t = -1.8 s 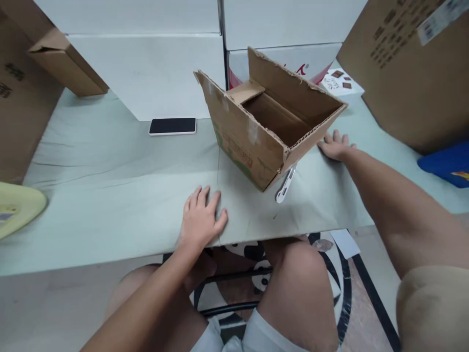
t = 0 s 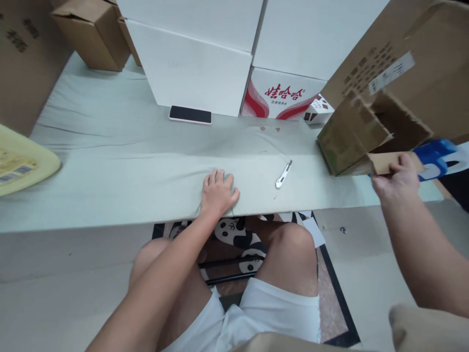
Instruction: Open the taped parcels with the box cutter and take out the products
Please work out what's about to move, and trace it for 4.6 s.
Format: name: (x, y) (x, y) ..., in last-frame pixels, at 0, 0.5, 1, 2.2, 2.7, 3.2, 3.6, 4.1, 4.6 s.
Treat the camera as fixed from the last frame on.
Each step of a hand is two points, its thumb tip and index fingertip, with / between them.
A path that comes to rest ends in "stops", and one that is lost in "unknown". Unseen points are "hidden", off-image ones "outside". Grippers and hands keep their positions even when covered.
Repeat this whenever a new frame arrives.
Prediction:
open cardboard box with green print: (366, 135) (342, 115) (327, 108) stops
narrow taped cardboard parcel: (92, 36) (92, 36) (92, 36) (92, 36) (96, 41) (94, 47) (131, 88) (236, 175) (253, 175)
left hand: (235, 188)/(233, 176) (234, 188)/(231, 176) (233, 189)/(230, 176) (118, 83)/(112, 79) (107, 48)/(57, 14) (118, 71)/(57, 33) (135, 104)/(90, 87) (205, 193)/(191, 162) (213, 188)/(212, 165)
right hand: (392, 161)/(397, 153) (361, 132)/(368, 124) (298, 143)/(305, 131) (273, 189)/(270, 183) unknown

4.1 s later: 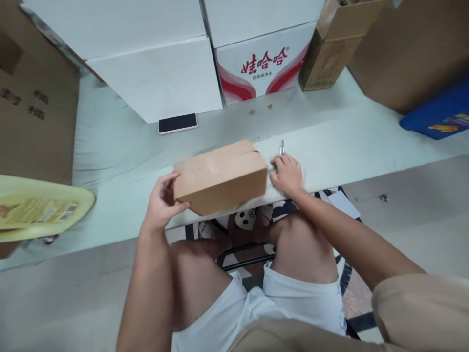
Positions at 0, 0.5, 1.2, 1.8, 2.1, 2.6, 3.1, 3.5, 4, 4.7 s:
white box cutter: (281, 151) (281, 151) (294, 151) (233, 171) (236, 185) (258, 193) (270, 188) (284, 180) (298, 150) (256, 148)
narrow taped cardboard parcel: (220, 178) (231, 179) (233, 185) (229, 185) (227, 184) (231, 186) stops
left hand: (190, 205)/(173, 179) (189, 203)/(189, 178) (200, 194)/(197, 183) (196, 192)/(196, 183) (195, 190)/(196, 182) (197, 194)/(197, 183) (198, 195)/(196, 183) (197, 194)/(195, 184) (198, 193)/(194, 182) (180, 182)/(175, 173)
right hand: (273, 171)/(269, 165) (274, 166)/(272, 164) (301, 157)/(295, 150) (238, 184)/(241, 177) (237, 186)/(230, 182) (244, 189)/(242, 191) (255, 179)/(262, 167) (277, 175)/(283, 167) (286, 149)/(290, 143) (273, 164)/(277, 172)

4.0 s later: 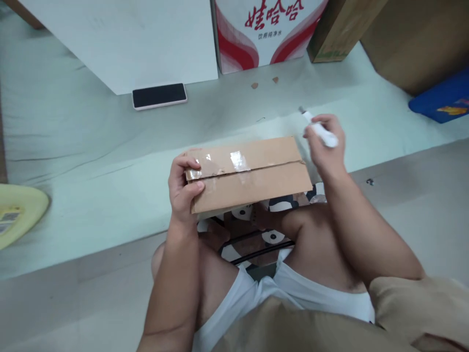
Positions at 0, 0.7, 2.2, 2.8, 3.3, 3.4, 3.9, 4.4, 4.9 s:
white box cutter: (320, 130) (279, 130) stops
narrow taped cardboard parcel: (248, 175) (247, 173) (244, 183) (243, 173) (133, 150) (86, 157) (90, 146) stops
yellow snack box: hidden hidden (246, 176) (244, 169) (328, 87) (278, 119) (254, 169) (230, 127) (212, 102)
left hand: (205, 186)/(195, 171) (178, 172)/(168, 159) (154, 205)/(171, 196) (170, 174)/(162, 171) (52, 191)/(30, 198) (19, 207)/outside (207, 196)/(195, 159) (214, 148)/(214, 150) (165, 132)/(176, 110)
right hand: (305, 129)/(309, 122) (309, 145)/(308, 156) (289, 195)/(292, 193) (258, 185)/(257, 168) (337, 122)/(325, 111) (300, 133)/(300, 131) (264, 164)/(286, 141) (246, 147)/(247, 136) (252, 133)/(248, 98)

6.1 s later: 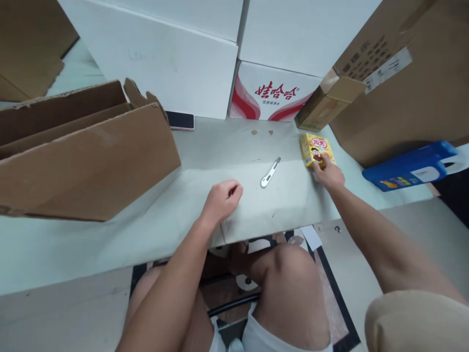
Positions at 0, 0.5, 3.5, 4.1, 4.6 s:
cardboard parcel with two tape strips: (29, 49) (29, 49) (29, 49) (29, 49) outside
left hand: (241, 188)/(238, 198) (236, 195)/(225, 205) (231, 198)/(218, 206) (153, 170)/(135, 182) outside

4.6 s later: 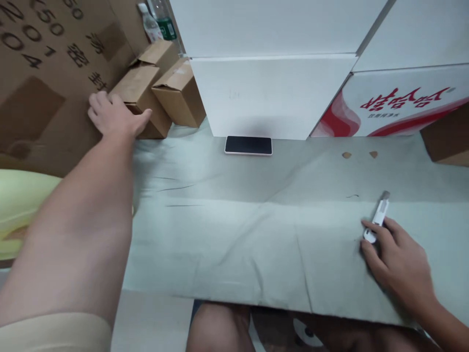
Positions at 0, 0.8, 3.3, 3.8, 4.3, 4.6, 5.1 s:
cardboard parcel with two tape strips: (143, 100) (158, 143) (314, 223) (317, 222) (316, 228) (315, 223) (352, 237)
left hand: (151, 114)/(116, 97) (185, 160)/(141, 139) (300, 243)/(281, 214) (305, 243)/(282, 217) (311, 248)/(286, 225) (310, 250)/(282, 226) (320, 265)/(307, 243)

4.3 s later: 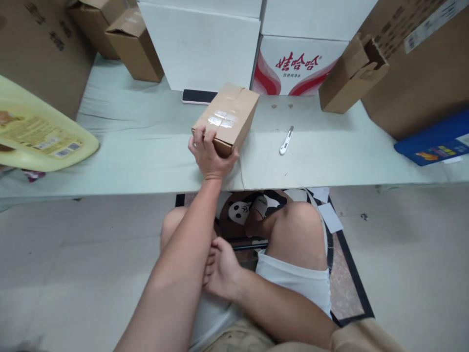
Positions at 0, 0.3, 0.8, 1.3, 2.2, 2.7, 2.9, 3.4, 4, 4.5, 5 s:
white box cutter: (286, 141) (286, 141) (284, 143) (298, 153) (292, 126) (284, 136) (282, 137) (303, 131) (299, 127) (308, 130) (323, 130)
cardboard parcel with two tape strips: (227, 121) (227, 119) (234, 117) (247, 131) (256, 133) (258, 135) stops
left hand: (236, 151)/(217, 133) (236, 153)/(214, 134) (235, 150)/(220, 126) (226, 142)/(219, 135) (227, 140)/(226, 135) (228, 143)/(225, 137) stops

